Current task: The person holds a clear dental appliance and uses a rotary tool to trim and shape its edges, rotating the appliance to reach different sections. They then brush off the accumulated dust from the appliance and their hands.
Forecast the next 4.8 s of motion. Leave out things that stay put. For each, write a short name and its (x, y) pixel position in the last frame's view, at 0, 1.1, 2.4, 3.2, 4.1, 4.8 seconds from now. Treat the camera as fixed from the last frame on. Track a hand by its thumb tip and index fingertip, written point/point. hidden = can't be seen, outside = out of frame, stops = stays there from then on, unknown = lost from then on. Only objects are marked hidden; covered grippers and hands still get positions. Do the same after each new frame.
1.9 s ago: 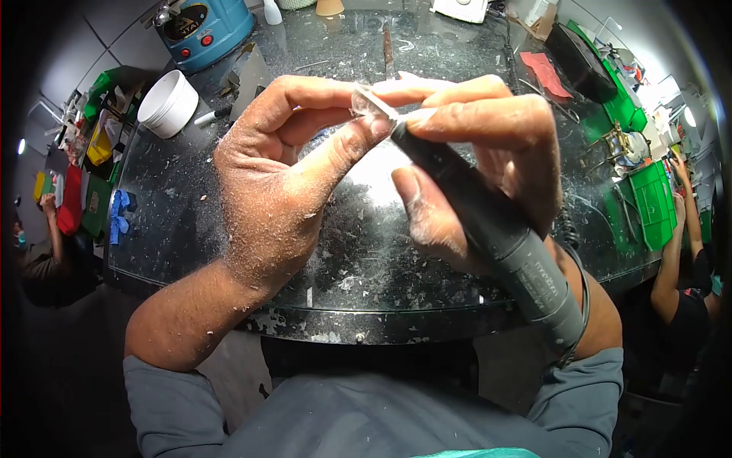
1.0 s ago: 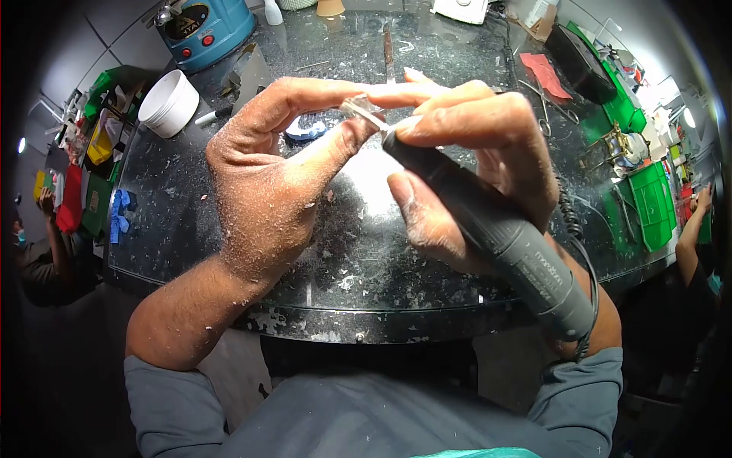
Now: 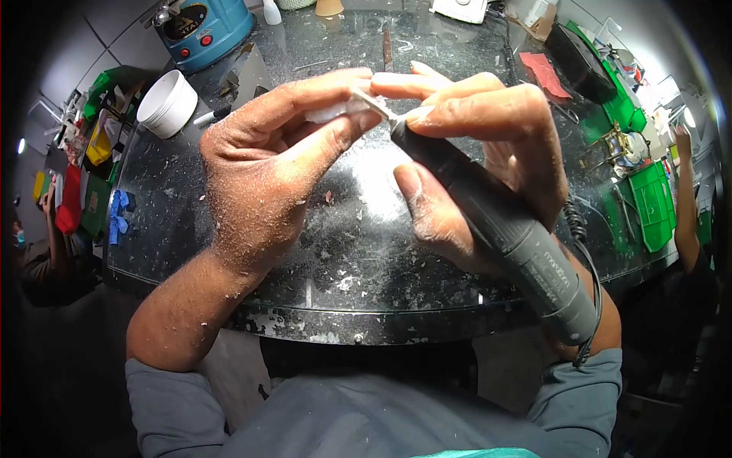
black rotary tool: (500, 222) (492, 225) (490, 226) (542, 134) (531, 148) (532, 145)
clear dental aligner: (345, 106) (359, 100) (357, 106) (403, 96) (384, 121) (386, 121)
left hand: (354, 122)/(364, 88) (334, 123)/(342, 94) (355, 124)/(343, 96) (351, 92)/(384, 100) (358, 112)/(383, 112) (346, 113)/(382, 106)
right hand: (408, 163)/(435, 106) (401, 171)/(426, 115) (380, 190)/(422, 111) (444, 80)/(449, 43) (416, 108)/(423, 65) (416, 107)/(421, 60)

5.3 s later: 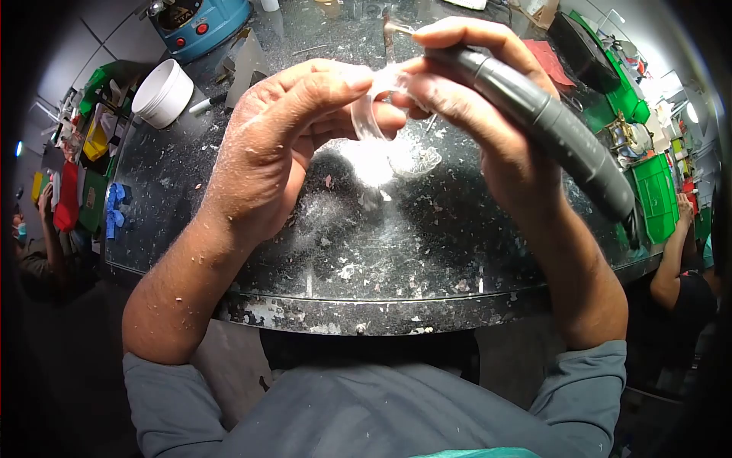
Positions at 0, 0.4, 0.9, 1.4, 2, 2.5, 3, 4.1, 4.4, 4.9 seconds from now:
black rotary tool: (547, 118) (556, 99) (552, 103) (518, 96) (549, 111) (564, 119) (554, 156) (527, 185) (533, 183) (503, 215)
clear dental aligner: (383, 89) (388, 73) (401, 90) (428, 98) hidden hidden (402, 113) hidden hidden hidden
clear dental aligner: (416, 164) (416, 164) (416, 164) (416, 164) (395, 90) (400, 84) (374, 50) (360, 55) (361, 56) (350, 71)
left hand: (329, 72)/(376, 71) (334, 72)/(371, 63) (371, 101)/(392, 85) (360, 64)/(359, 31) (383, 126)/(386, 94) (379, 116)/(385, 64) (341, 83)/(343, 36) (338, 96)/(332, 54) (338, 97)/(335, 55) (329, 89)/(328, 62)
right hand: (432, 84)/(424, 37) (455, 60)/(445, 20) (436, 81)/(430, 35) (454, 61)/(454, 37) (439, 60)/(439, 43) (449, 58)/(451, 34) (475, 110)/(464, 39) (405, 126)/(414, 70) (420, 141)/(428, 77) (388, 174)/(405, 107)

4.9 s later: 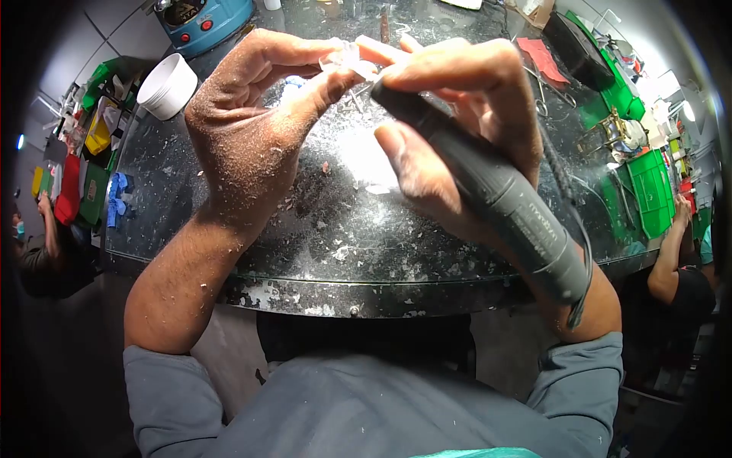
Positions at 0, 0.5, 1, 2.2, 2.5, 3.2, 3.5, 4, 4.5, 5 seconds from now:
black rotary tool: (486, 183) (481, 191) (491, 186) (504, 172) (508, 170) (500, 179) (493, 190) (495, 184) stops
clear dental aligner: (345, 58) (346, 70) (349, 75) (350, 39) (359, 37) (347, 41) (346, 50) (345, 63) stops
left hand: (326, 76)/(326, 52) (337, 81)/(333, 68) (337, 82)/(337, 69) (340, 71)/(332, 29) (334, 77)/(332, 29) (340, 78)/(328, 42) (338, 78)/(328, 51) (343, 78)/(336, 56) (345, 77)/(334, 60) (339, 80)/(332, 57)
right hand: (379, 149)/(391, 84) (377, 140)/(392, 74) (385, 132)/(402, 70) (403, 111)/(427, 72) (403, 118)/(410, 61) (406, 124)/(420, 64) (392, 135)/(410, 68) (391, 122)/(430, 56) (404, 120)/(415, 71) (394, 113)/(421, 63)

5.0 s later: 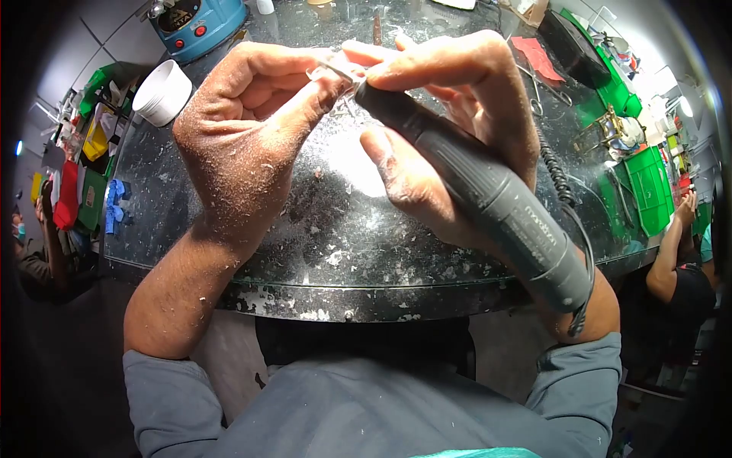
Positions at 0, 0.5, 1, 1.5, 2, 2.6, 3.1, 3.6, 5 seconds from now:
black rotary tool: (483, 185) (485, 183) (502, 173) (497, 173) (498, 165) (484, 185) (474, 197) (464, 201) (512, 142)
clear dental aligner: (329, 66) (329, 57) (341, 42) (346, 41) (345, 40) (333, 42) (328, 59) (328, 62) (361, 45)
left hand: (326, 86)/(319, 63) (328, 86)/(317, 55) (324, 78)/(318, 32) (319, 83)/(320, 35) (321, 83)/(323, 36) (323, 82)/(314, 50) (317, 89)/(313, 60) (318, 85)/(315, 59) (315, 60)/(336, 49)
right hand: (382, 118)/(405, 67) (379, 126)/(390, 69) (399, 112)/(403, 52) (377, 127)/(388, 57) (392, 132)/(403, 42) (381, 133)/(393, 63) (373, 146)/(384, 74) (372, 156)/(372, 85) (424, 63)/(440, 10)

